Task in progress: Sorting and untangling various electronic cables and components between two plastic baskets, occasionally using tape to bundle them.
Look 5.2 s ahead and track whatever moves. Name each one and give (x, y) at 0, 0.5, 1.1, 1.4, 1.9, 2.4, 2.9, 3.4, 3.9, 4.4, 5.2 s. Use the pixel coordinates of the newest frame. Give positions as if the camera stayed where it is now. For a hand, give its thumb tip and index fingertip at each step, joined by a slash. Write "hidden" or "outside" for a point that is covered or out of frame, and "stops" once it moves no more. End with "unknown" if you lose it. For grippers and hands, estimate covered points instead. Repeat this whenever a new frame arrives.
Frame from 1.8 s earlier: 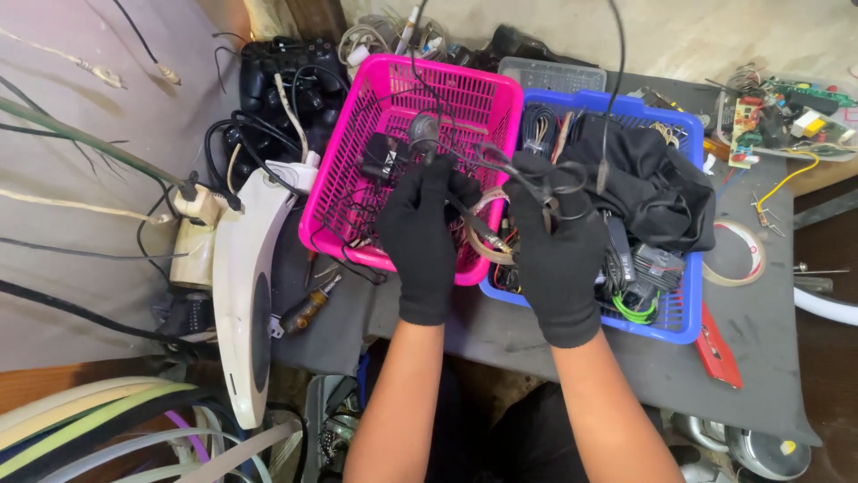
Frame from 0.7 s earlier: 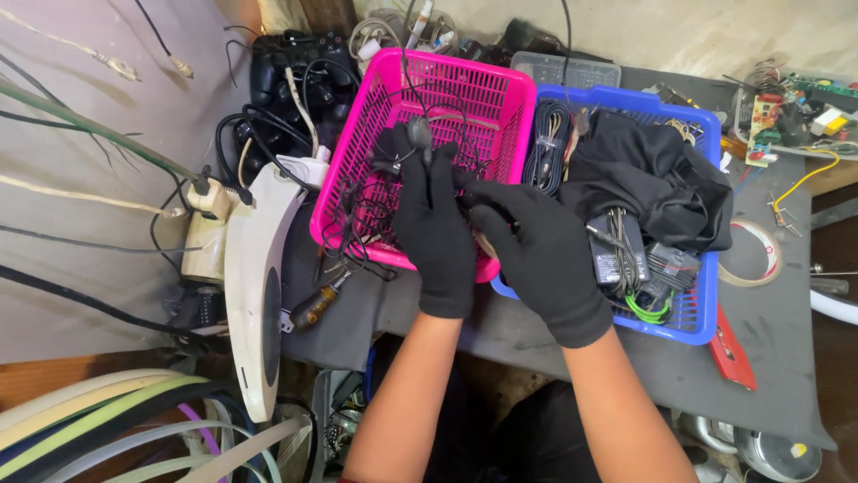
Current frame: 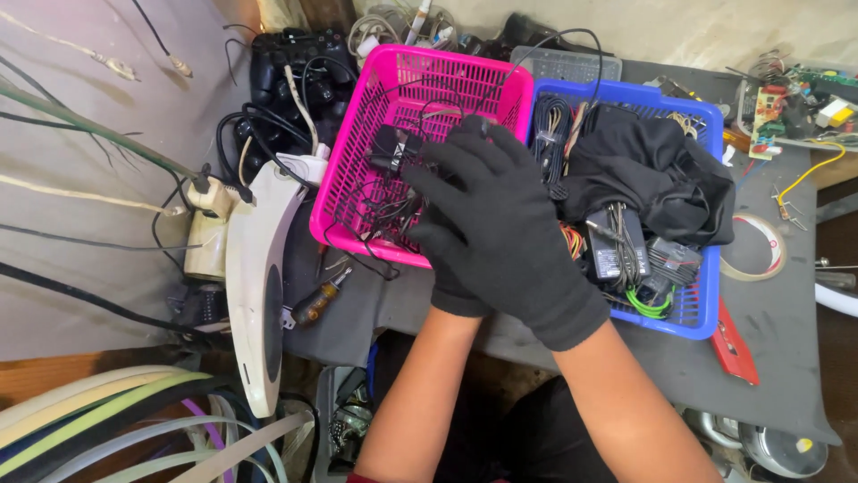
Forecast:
black wired headset with microphone and bundled cable: (476, 131) (481, 131) (454, 164) (434, 163) (450, 163) (462, 150) (453, 147) (512, 158) (501, 154) (451, 147) (419, 152)
left hand: (479, 176)/(451, 134) (463, 162)/(446, 126) (442, 158)/(438, 122) (415, 161)/(401, 124) (427, 162)/(429, 132) (467, 167)/(448, 123) (449, 167)/(444, 132) (490, 189)/(495, 137) (489, 180)/(481, 137) (443, 154)/(465, 156) (415, 162)/(436, 185)
right hand: (402, 227)/(406, 171) (420, 200)/(409, 187) (469, 206)/(464, 182) (487, 211)/(489, 171) (517, 182)/(499, 165) (484, 202)/(455, 167) (503, 192)/(494, 170) (505, 186)/(504, 165) (501, 180)/(496, 165) (503, 186)/(485, 154) (583, 144)/(633, 115)

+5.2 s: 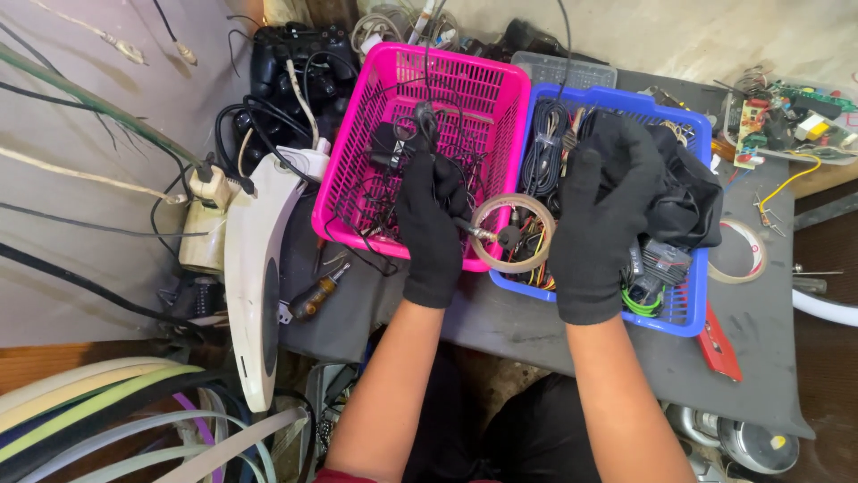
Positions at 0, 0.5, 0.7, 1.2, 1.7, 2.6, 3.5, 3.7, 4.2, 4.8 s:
black wired headset with microphone and bundled cable: (429, 145) (444, 141) (442, 141) (424, 139) (409, 145) (535, 165) (551, 177) (555, 174) (541, 162) (540, 156)
left hand: (425, 155)/(445, 178) (453, 149)/(471, 182) (445, 153)/(464, 178) (434, 150)/(460, 176) (422, 160)/(450, 168) (517, 190)/(512, 151) (511, 207)/(474, 165) (525, 206)/(515, 164) (524, 187)/(521, 156) (514, 164)/(515, 158)
right hand: (591, 141)/(639, 115) (530, 173)/(534, 154) (517, 178)/(515, 163) (571, 157)/(547, 136) (592, 171)/(590, 131) (502, 199)/(520, 170) (542, 163)/(517, 167) (548, 159)/(515, 178) (532, 182)/(522, 177) (538, 169)/(537, 160)

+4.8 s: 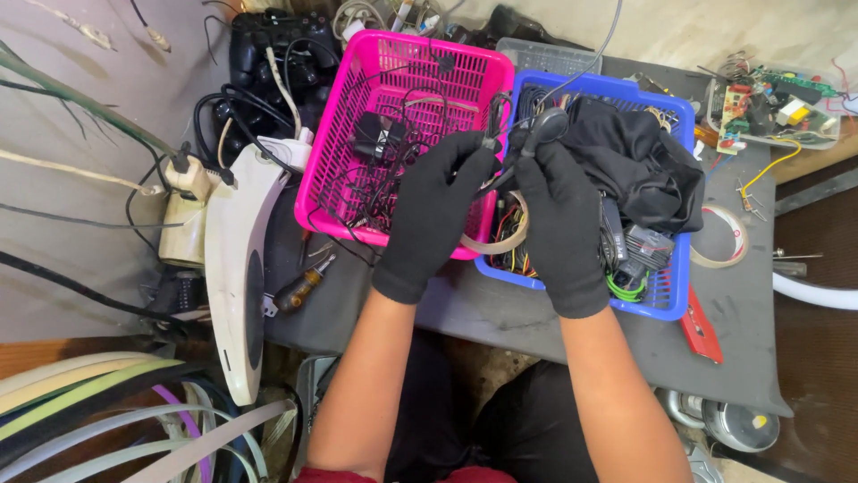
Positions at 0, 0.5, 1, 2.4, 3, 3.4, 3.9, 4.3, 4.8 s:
black wired headset with microphone and bundled cable: (520, 141) (508, 133) (496, 135) (525, 145) (529, 137) (537, 138) stops
left hand: (494, 149)/(495, 144) (486, 138)/(479, 123) (479, 123)/(479, 105) (502, 153)/(502, 134) (498, 153)/(496, 138) (505, 163)/(524, 135) (510, 172)/(521, 139) (517, 195)/(514, 154) (519, 199)/(519, 146)
right hand: (518, 154)/(518, 145) (505, 170)/(493, 153) (492, 171)/(482, 151) (508, 168)/(507, 161) (518, 161)/(521, 149) (518, 165)/(521, 157) (516, 154)/(513, 160) (534, 157)/(528, 163) (533, 148)/(527, 160)

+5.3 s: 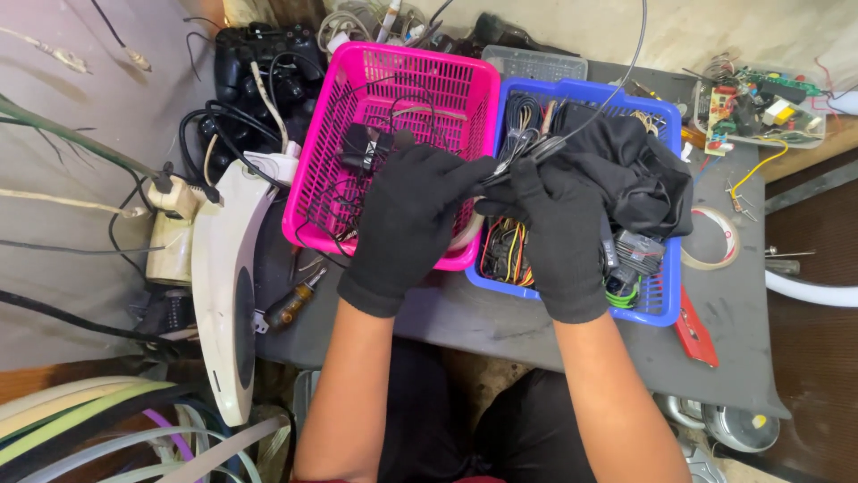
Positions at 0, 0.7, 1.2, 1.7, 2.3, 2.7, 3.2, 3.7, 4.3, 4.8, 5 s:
black wired headset with microphone and bundled cable: (520, 156) (515, 155) (516, 157) (521, 154) (515, 159) (504, 161) (493, 156) (491, 159) (489, 166) stops
tape roll with red-printed white core: (706, 240) (706, 240) (706, 240) (706, 240) (706, 240) (716, 236) (755, 239) (733, 240) (715, 249) stops
black cloth: (622, 165) (622, 165) (622, 165) (622, 165) (622, 165) (622, 165) (622, 165) (622, 165) (607, 165) (804, 142) (833, 176)
left hand: (463, 195)/(500, 159) (496, 189)/(491, 154) (494, 192)/(496, 160) (495, 195)/(499, 168) (500, 183)/(493, 168) (495, 182)/(484, 172) (480, 177)/(475, 167) (481, 181)/(472, 170) stops
right hand: (517, 157)/(497, 166) (509, 158)/(503, 183) (511, 160)/(507, 181) (513, 155)/(502, 180) (728, 223)/(716, 212) (691, 261)/(703, 238) (767, 273)/(765, 259) (727, 263)/(737, 259) (614, 187)/(617, 173) outside outside

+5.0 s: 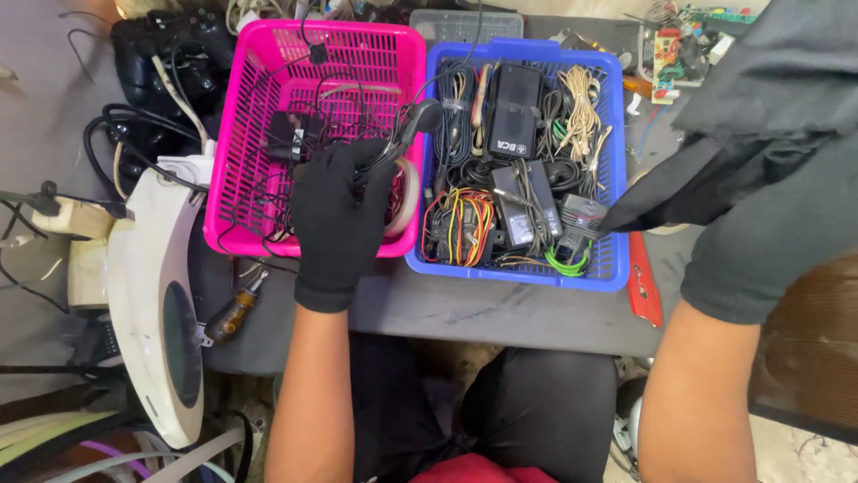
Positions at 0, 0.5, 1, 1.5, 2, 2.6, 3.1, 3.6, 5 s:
black wired headset with microphone and bundled cable: (399, 140) (380, 131) (376, 134) (375, 134) (421, 131) (451, 133) (497, 165) (510, 178) (507, 189)
beige tape roll: (399, 197) (399, 197) (398, 192) (474, 171) (497, 206) (493, 179) (501, 198) (510, 191) (481, 194)
black cloth: (757, 114) (514, 112) (520, 133) stops
left hand: (394, 158)/(381, 145) (371, 151)/(361, 142) (373, 153)/(360, 141) (371, 156)/(357, 140) (406, 166)/(393, 146) (434, 171)/(424, 148) (471, 193)/(467, 166) (480, 207)/(480, 176) (476, 219)/(487, 187)
right hand: (803, 74)/(802, 40) (525, 134)/(545, 128) (381, 179)/(420, 188) (454, 167)/(463, 163) (506, 198)/(508, 168) (506, 173)/(523, 143) (530, 179)/(522, 175) (559, 181)/(539, 193) (497, 221)/(505, 190)

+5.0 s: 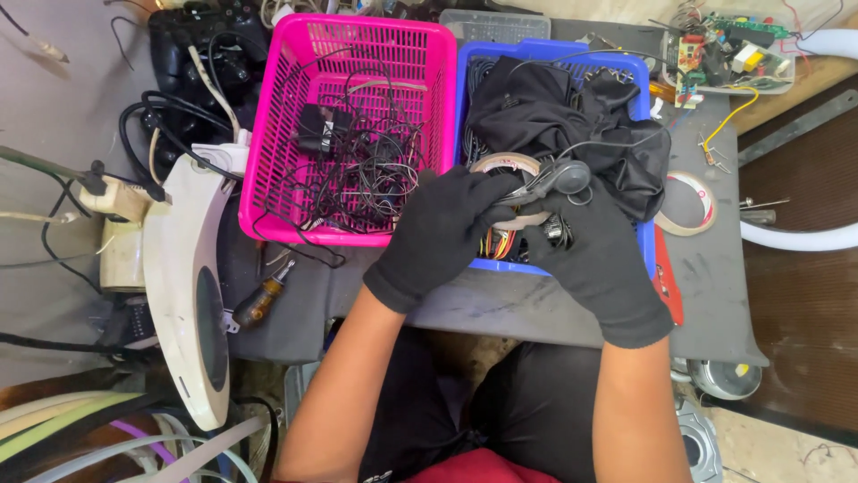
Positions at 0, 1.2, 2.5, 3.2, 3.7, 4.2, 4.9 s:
black wired headset with microphone and bundled cable: (542, 184) (563, 144) (569, 147) (567, 146) (570, 152) (566, 145) (569, 143)
left hand: (510, 213)/(521, 182) (531, 172)/(538, 140) (531, 191)/(540, 150) (532, 196)/(545, 154) (530, 190)/(541, 151) (528, 185)/(537, 150) (533, 184)/(546, 148)
right hand: (527, 216)/(537, 185) (533, 209)/(521, 198) (536, 206)/(530, 215) (539, 209)/(558, 235) (526, 206)/(524, 216) (537, 204)/(543, 184) (525, 205)/(539, 196)

